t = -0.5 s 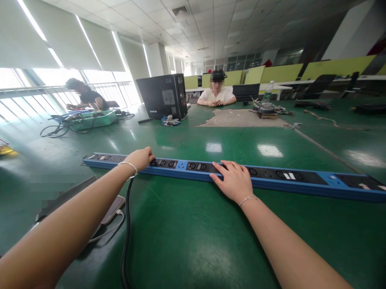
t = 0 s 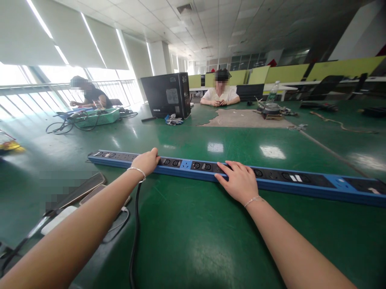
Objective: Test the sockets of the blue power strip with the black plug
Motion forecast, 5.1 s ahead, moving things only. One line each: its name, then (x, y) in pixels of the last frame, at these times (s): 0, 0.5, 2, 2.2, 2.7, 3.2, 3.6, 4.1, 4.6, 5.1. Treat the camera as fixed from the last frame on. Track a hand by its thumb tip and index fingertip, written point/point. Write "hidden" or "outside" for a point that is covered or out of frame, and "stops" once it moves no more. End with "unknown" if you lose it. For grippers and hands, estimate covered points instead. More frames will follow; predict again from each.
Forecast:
black plug with cable: (153, 161) (153, 160) (183, 162) (184, 161) (184, 162) (184, 163) (184, 163) (183, 163) (206, 157) (217, 165)
left hand: (159, 157)/(156, 157) (159, 158)/(156, 158) (184, 158)/(181, 159) (186, 158)/(183, 159) (188, 161)/(186, 160) (188, 161)/(185, 160) (188, 161)/(186, 161) (188, 160)/(185, 160) (207, 153)/(204, 154) (218, 160)/(216, 160)
right hand: (217, 174)/(219, 165) (217, 174)/(219, 165) (217, 174)/(219, 164) (217, 174)/(219, 164) (217, 174)/(218, 165) (217, 174)/(219, 164) (222, 178)/(226, 163) (240, 179)/(243, 165) stops

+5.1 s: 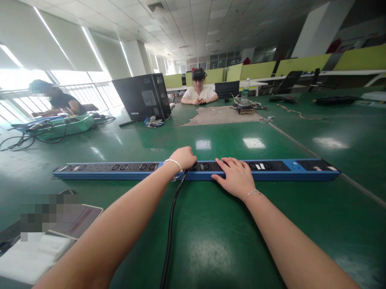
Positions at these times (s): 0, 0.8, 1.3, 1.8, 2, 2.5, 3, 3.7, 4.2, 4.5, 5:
black plug with cable: (193, 164) (195, 165) (194, 167) (195, 166) (195, 166) (196, 168) (198, 167) (199, 157) (233, 162) (251, 165) (250, 166)
left hand: (193, 159)/(192, 159) (195, 160)/(194, 159) (196, 162)/(195, 160) (191, 167)/(189, 160) (187, 176)/(183, 160) stops
right hand: (214, 174)/(217, 161) (214, 174)/(217, 160) (214, 175)/(217, 160) (215, 174)/(217, 161) (211, 167)/(209, 161) (193, 170)/(196, 160) (194, 168)/(197, 163) (194, 157)/(198, 152) unknown

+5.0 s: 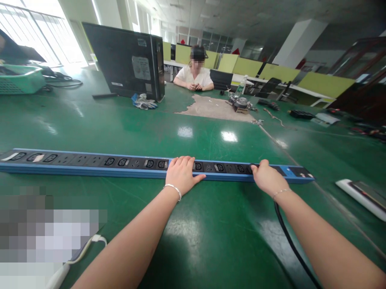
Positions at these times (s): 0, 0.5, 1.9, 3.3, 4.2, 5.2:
black plug with cable: (255, 169) (254, 169) (290, 168) (285, 171) (295, 168) (290, 171)
right hand: (253, 166)/(259, 168) (252, 167)/(257, 171) (293, 166)/(296, 172) (280, 168)/(285, 174) (295, 166)/(299, 173) (289, 169)/(294, 174)

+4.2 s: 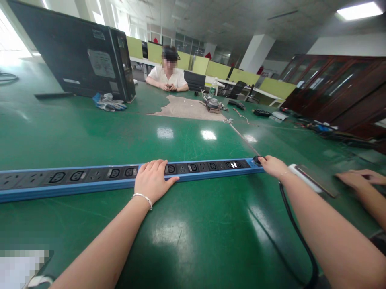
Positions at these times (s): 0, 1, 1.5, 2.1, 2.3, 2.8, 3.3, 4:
black plug with cable: (258, 160) (254, 162) (254, 163) (255, 163) (255, 163) (250, 161) stops
right hand: (257, 158)/(261, 163) (254, 161)/(258, 165) (254, 161)/(258, 164) (254, 161)/(257, 165) (257, 160)/(259, 165) (251, 159)/(253, 165) (248, 160)/(251, 166) (246, 160)/(249, 166)

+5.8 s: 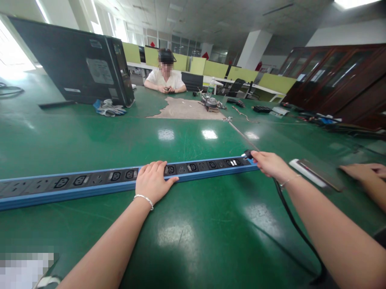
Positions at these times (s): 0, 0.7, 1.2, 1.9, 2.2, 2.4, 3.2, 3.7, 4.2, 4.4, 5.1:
black plug with cable: hidden (225, 162) (224, 163) (225, 164) (226, 164) (224, 164) (198, 163) (185, 165) stops

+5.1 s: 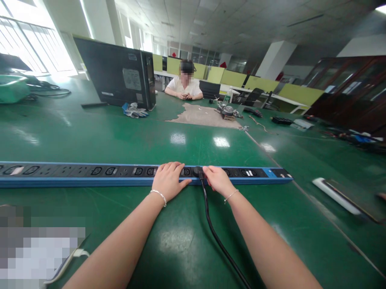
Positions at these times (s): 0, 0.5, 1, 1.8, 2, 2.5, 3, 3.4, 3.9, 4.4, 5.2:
black plug with cable: (198, 171) (201, 171) (200, 171) (168, 150) (160, 166) (162, 168) (161, 169) (161, 169) (161, 170) (162, 169) (124, 160)
left hand: (190, 178)/(186, 165) (202, 168)/(199, 169) (203, 170)/(199, 169) (170, 148)/(165, 148) (163, 163)/(158, 164) (165, 165)/(160, 166) (167, 167)/(163, 166) (167, 169)/(163, 167) (168, 168)/(163, 167) (167, 167)/(162, 168) (127, 156)/(121, 158)
right hand: (204, 166)/(203, 178) (210, 174)/(205, 167) (203, 179)/(203, 168) stops

